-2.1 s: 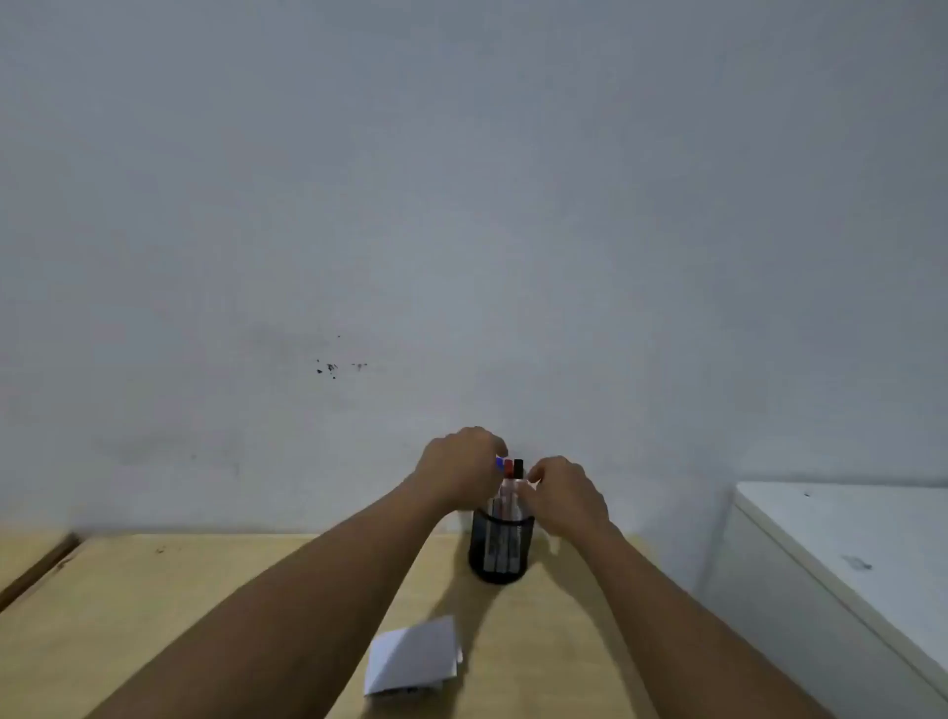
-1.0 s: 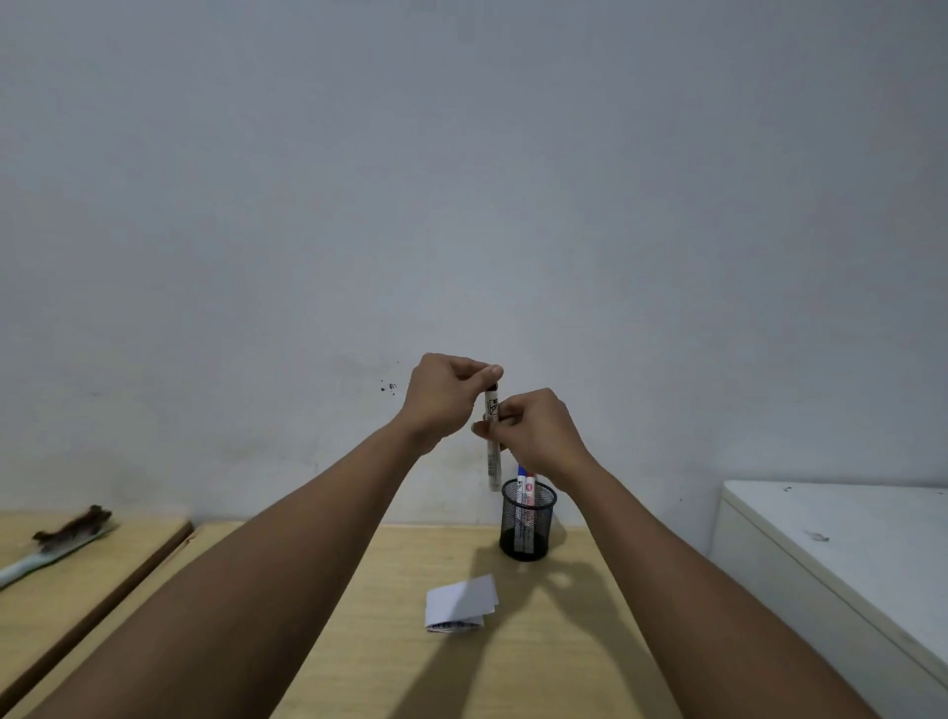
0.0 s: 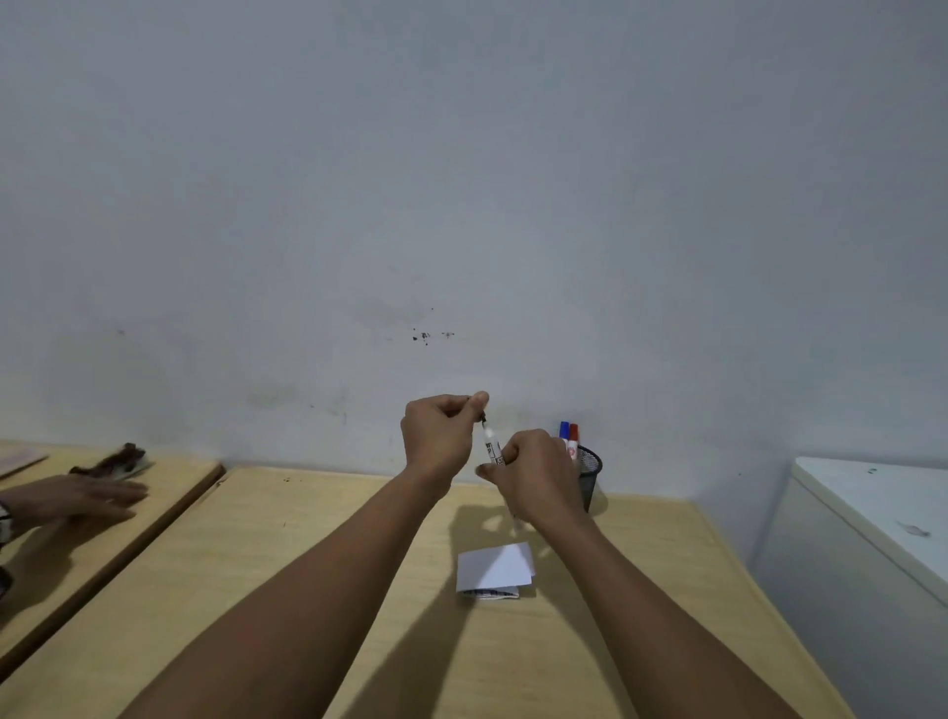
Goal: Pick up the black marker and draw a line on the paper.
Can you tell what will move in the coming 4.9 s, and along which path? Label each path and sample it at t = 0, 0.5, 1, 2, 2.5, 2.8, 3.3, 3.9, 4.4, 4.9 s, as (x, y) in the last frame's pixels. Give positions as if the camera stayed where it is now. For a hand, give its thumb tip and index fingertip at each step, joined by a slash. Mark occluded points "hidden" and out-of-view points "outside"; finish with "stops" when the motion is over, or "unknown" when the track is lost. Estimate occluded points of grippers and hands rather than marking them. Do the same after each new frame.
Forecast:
black marker: (496, 457) (511, 493) (523, 478) (499, 516) (497, 518) (497, 519) (538, 481) (560, 480) (593, 466) (610, 447)
black marker cap: (480, 415) hidden hidden (421, 531) (421, 531) (421, 531) (421, 531) (469, 504) (519, 482) (554, 469)
left hand: (485, 394)/(484, 408) (429, 517)/(427, 522) (467, 568)/(457, 546) (458, 597)/(465, 584) (459, 600)/(465, 583) (459, 600)/(465, 583) (456, 568)/(455, 563) (463, 505)/(466, 501) (514, 488)/(520, 479) (557, 478)/(557, 471)
right hand: (474, 464)/(505, 476) (499, 475)/(515, 448) (514, 487)/(513, 468) (470, 527)/(473, 538) (469, 529)/(471, 540) (468, 533)/(471, 545) (509, 480)/(504, 498) (525, 473)/(515, 493) (551, 456)/(543, 477) (569, 437)/(558, 468)

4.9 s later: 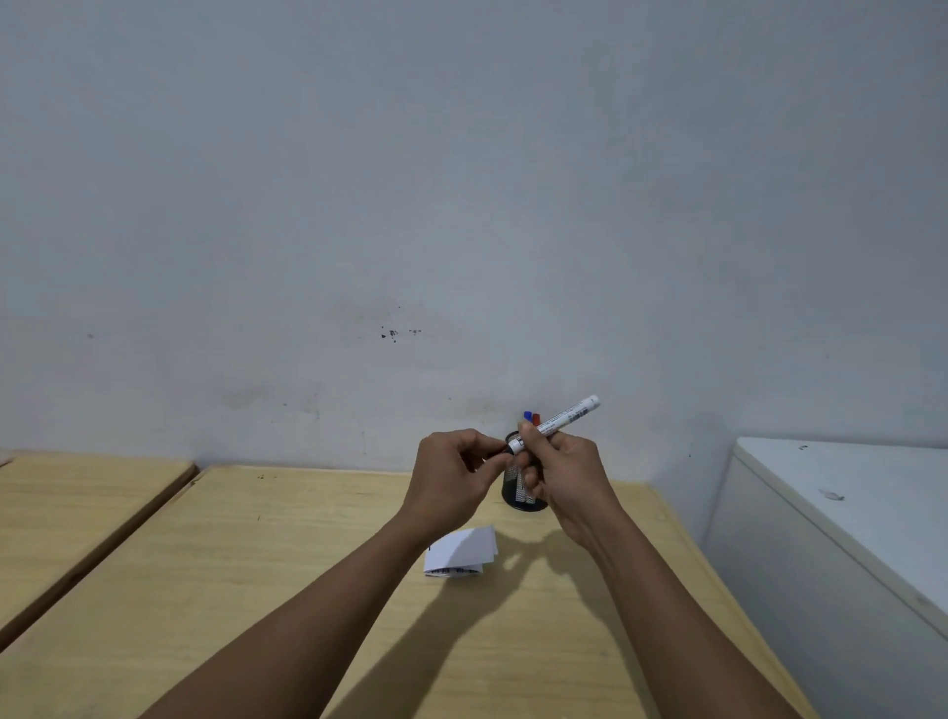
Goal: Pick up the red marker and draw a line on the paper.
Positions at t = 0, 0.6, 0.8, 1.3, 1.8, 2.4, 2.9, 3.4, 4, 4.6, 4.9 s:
black marker: (552, 426) (559, 394) (553, 414) (555, 413) (541, 456) (535, 444) stops
red marker: (535, 424) (535, 424) (535, 424) (535, 424) (536, 442) (528, 358) (496, 409) (478, 454) (497, 490) (465, 505) (467, 503)
black marker cap: (507, 449) (569, 358) (571, 380) (564, 376) (544, 419) hidden hidden (541, 419) stops
red marker cap: (536, 418) (536, 418) (536, 418) hidden hidden (491, 335) (446, 405) (421, 439) (399, 524) (396, 531) (396, 531)
left hand: (510, 457)/(510, 451) (545, 364)/(543, 353) (537, 408)/(538, 389) (540, 418)/(538, 411) (536, 415)/(538, 412) (486, 324)/(489, 323) (440, 398)/(443, 398) (416, 425)/(422, 438) (396, 522)/(395, 500) (428, 573)/(433, 566) (430, 575)/(434, 564)
right hand: (520, 421)/(511, 449) (553, 385)/(563, 364) (550, 405)/(567, 365) (555, 403)/(571, 365) (549, 420)/(543, 405) (537, 387)/(538, 382) (478, 402)/(471, 401) (453, 459)/(449, 434) (472, 499)/(477, 493) (438, 516)/(437, 529) (441, 514)/(440, 535)

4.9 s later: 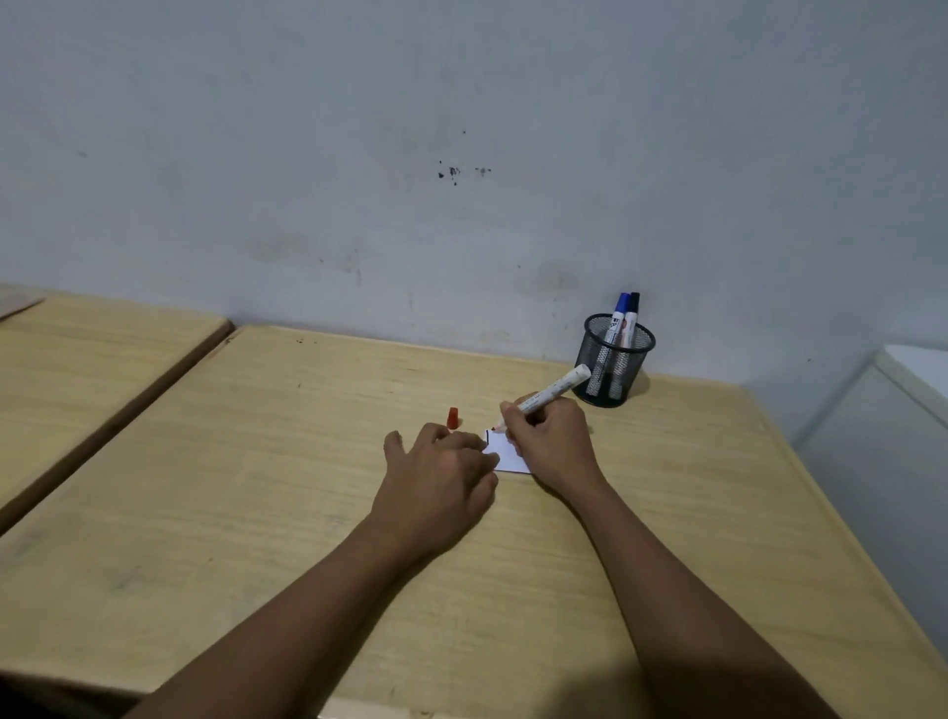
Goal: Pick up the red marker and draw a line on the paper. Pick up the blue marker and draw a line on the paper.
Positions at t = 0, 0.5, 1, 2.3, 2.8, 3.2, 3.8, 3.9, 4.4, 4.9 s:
red marker: (544, 396) (539, 397) (537, 398) (629, 335) (652, 316) (652, 270) (669, 290) (654, 301) (627, 343) hidden
blue marker: (609, 342) (609, 342) (609, 342) (609, 342) (609, 342) (609, 342) (609, 342) (625, 331) (616, 311) (656, 214)
red marker cap: (453, 418) (453, 418) (453, 418) (543, 360) (575, 331) (624, 264) (689, 253) (669, 265) (640, 297) hidden
blue marker cap: (622, 301) (622, 301) (622, 301) (622, 301) (622, 301) (622, 301) (622, 301) (621, 301) (605, 280) (539, 206)
left hand: (493, 469)/(495, 456) (494, 468)/(495, 459) (493, 469)/(493, 462) (539, 361)/(533, 356) (578, 336)/(585, 328) (638, 262)/(628, 257) (625, 304)/(611, 288) (629, 309)/(614, 292) (615, 279)/(607, 263) (562, 193)/(557, 203)
right hand: (505, 402)/(503, 425) (501, 404)/(499, 427) (501, 410)/(503, 432) (570, 331)/(562, 358) (601, 299)/(587, 331) (633, 294)/(642, 267) (660, 289)/(691, 235) (649, 298)/(667, 249) (648, 296)/(645, 269) (639, 244)/(627, 240)

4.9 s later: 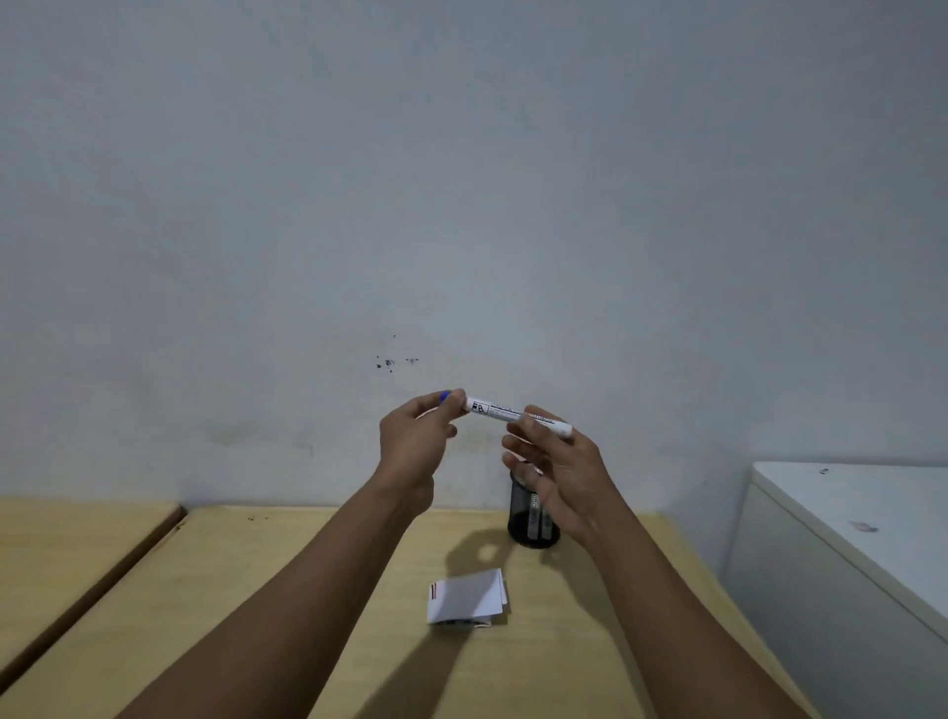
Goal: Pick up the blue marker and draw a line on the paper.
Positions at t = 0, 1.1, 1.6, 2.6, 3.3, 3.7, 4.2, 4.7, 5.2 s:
blue marker: (508, 414) (489, 572) (494, 550) (454, 547) (448, 555) (472, 534) (515, 511) (526, 476) (552, 457)
blue marker cap: (447, 397) (404, 556) (401, 567) (400, 567) (400, 567) (400, 567) (399, 557) (459, 487) (481, 458)
left hand: (461, 389)/(461, 393) (410, 544)/(406, 546) (401, 561)/(402, 543) (438, 606)/(425, 592) (437, 609)/(427, 595) (436, 605)/(416, 604) (409, 556)/(406, 563) (461, 493)/(465, 482) (485, 454)/(493, 463)
right hand: (520, 420)/(518, 412) (475, 557)/(482, 540) (484, 549)/(487, 544) (448, 547)/(453, 558) (447, 556)/(454, 567) (469, 527)/(469, 548) (497, 500)/(494, 526) (501, 448)/(493, 474) (514, 425)/(503, 446)

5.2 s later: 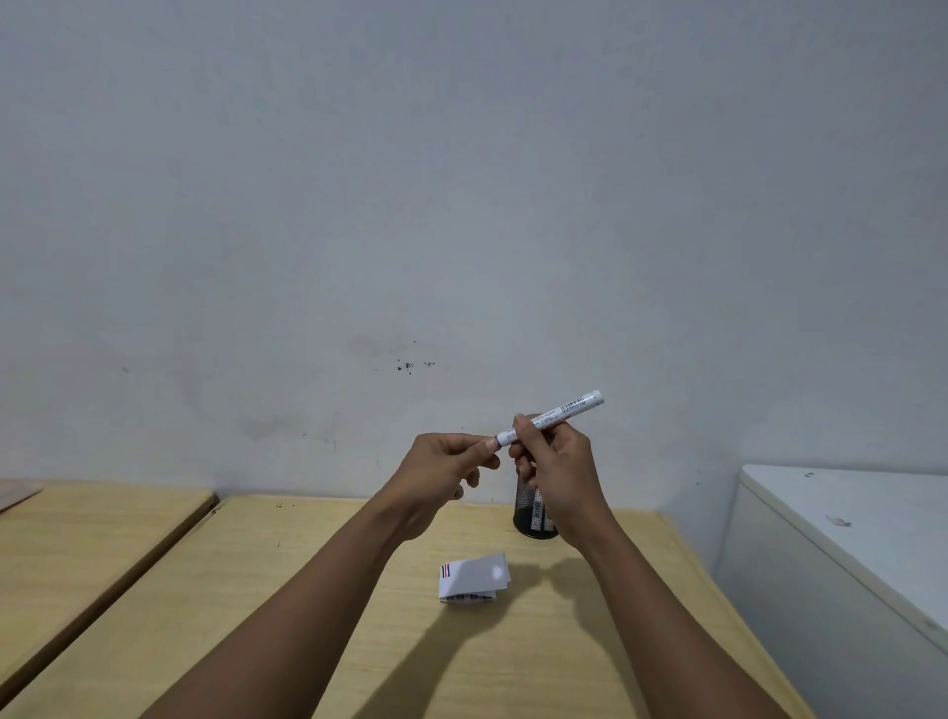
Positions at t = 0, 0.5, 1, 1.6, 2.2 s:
blue marker: (547, 418) (534, 407) (564, 397) (561, 447) (550, 481)
blue marker cap: (490, 443) (491, 416) (560, 367) (564, 418) (551, 447)
left hand: (494, 440)/(501, 448) (503, 417)/(502, 410) (550, 377)/(548, 357) (548, 497)/(540, 452) (539, 493)/(535, 455)
right hand: (519, 415)/(509, 434) (537, 403)/(539, 432) (555, 395)/(561, 393) (558, 444)/(562, 408) (560, 445)/(552, 430)

